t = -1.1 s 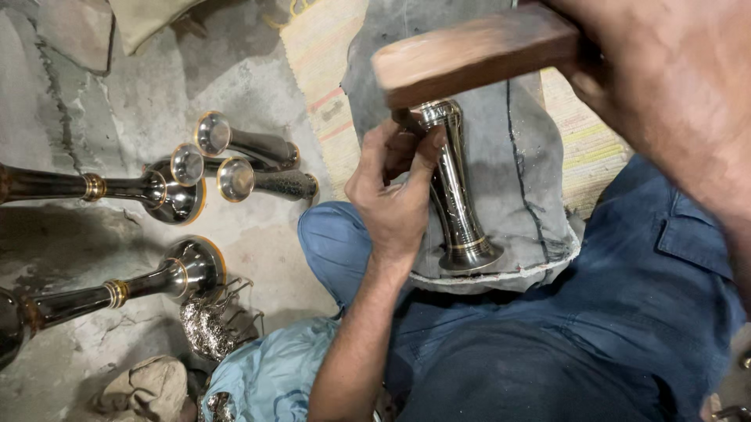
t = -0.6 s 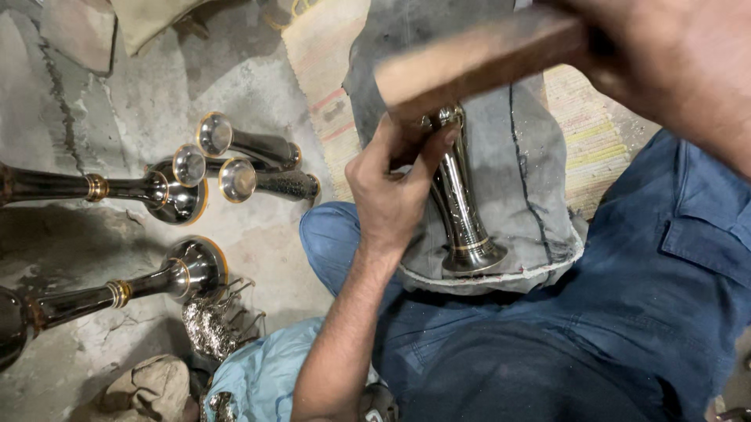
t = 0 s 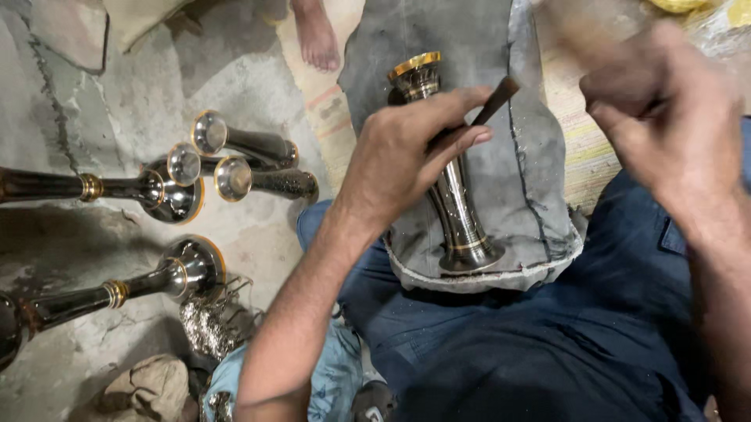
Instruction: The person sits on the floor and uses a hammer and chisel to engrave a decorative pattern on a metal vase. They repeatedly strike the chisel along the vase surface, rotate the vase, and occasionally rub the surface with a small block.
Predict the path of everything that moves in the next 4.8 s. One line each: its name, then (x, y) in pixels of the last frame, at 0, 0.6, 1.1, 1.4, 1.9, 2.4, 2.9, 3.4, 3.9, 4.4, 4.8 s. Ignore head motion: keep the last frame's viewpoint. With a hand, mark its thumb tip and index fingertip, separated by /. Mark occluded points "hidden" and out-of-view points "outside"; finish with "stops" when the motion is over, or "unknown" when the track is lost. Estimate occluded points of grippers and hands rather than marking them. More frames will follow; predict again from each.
wooden block mallet: (598, 56) (618, 128) (672, 97) (595, 146) (631, 73) (595, 12) (521, 64) (457, 59) (441, 49) (543, 43) (591, 91)
thin metal chisel: (479, 117) (491, 126) (497, 138) (496, 142) (451, 137) (442, 121) (426, 126) (436, 120) (448, 113) (461, 105) (485, 117)
left hand: (487, 140)/(484, 94) (493, 148)/(510, 105) (493, 159)/(520, 118) (487, 162)/(511, 125) (453, 151)/(462, 112) (445, 140)/(444, 102) (448, 141)/(437, 104) (432, 129)/(410, 127) (441, 127)/(416, 114) (469, 124)/(458, 83) (487, 137)/(495, 91)
right hand: (592, 107)/(617, 81) (593, 136)/(627, 129) (605, 136)/(633, 122) (608, 130)/(632, 133) (601, 103)/(625, 86) (567, 77)/(596, 38) (571, 77)/(587, 27) (528, 33)/outside (513, 31)/outside (591, 74)/(609, 27) (590, 113)/(620, 90)

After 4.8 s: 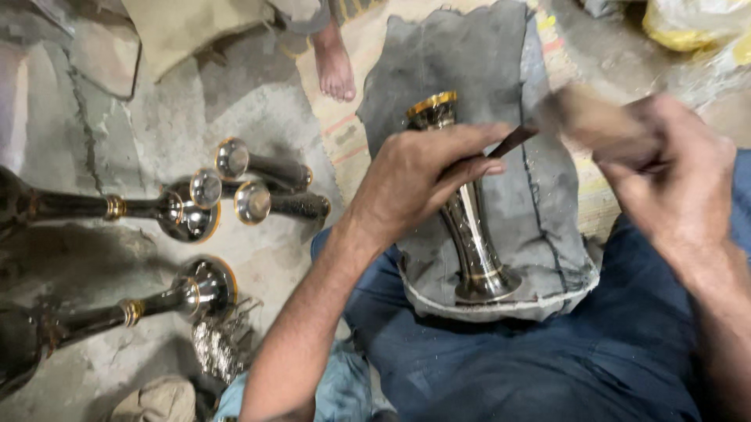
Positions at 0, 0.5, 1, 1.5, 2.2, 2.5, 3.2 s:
wooden block mallet: (601, 125) (630, 131) (692, 124) (575, 114) (500, 67) (481, 61) (448, 93)
thin metal chisel: (499, 150) (483, 142) (506, 165) (475, 147) (443, 143) (411, 139) (428, 155)
left hand: (501, 169)/(508, 126) (489, 168)/(498, 120) (497, 183)/(521, 143) (475, 169)/(478, 124) (453, 167)/(442, 133) (431, 151)/(422, 135) (450, 158)/(429, 139)
right hand: (600, 146)/(630, 125) (617, 156)/(647, 142) (621, 156)/(639, 157) (610, 138)/(632, 117) (565, 66)/(550, 24) (533, 55)/(519, 11) (508, 54)/(496, 25)

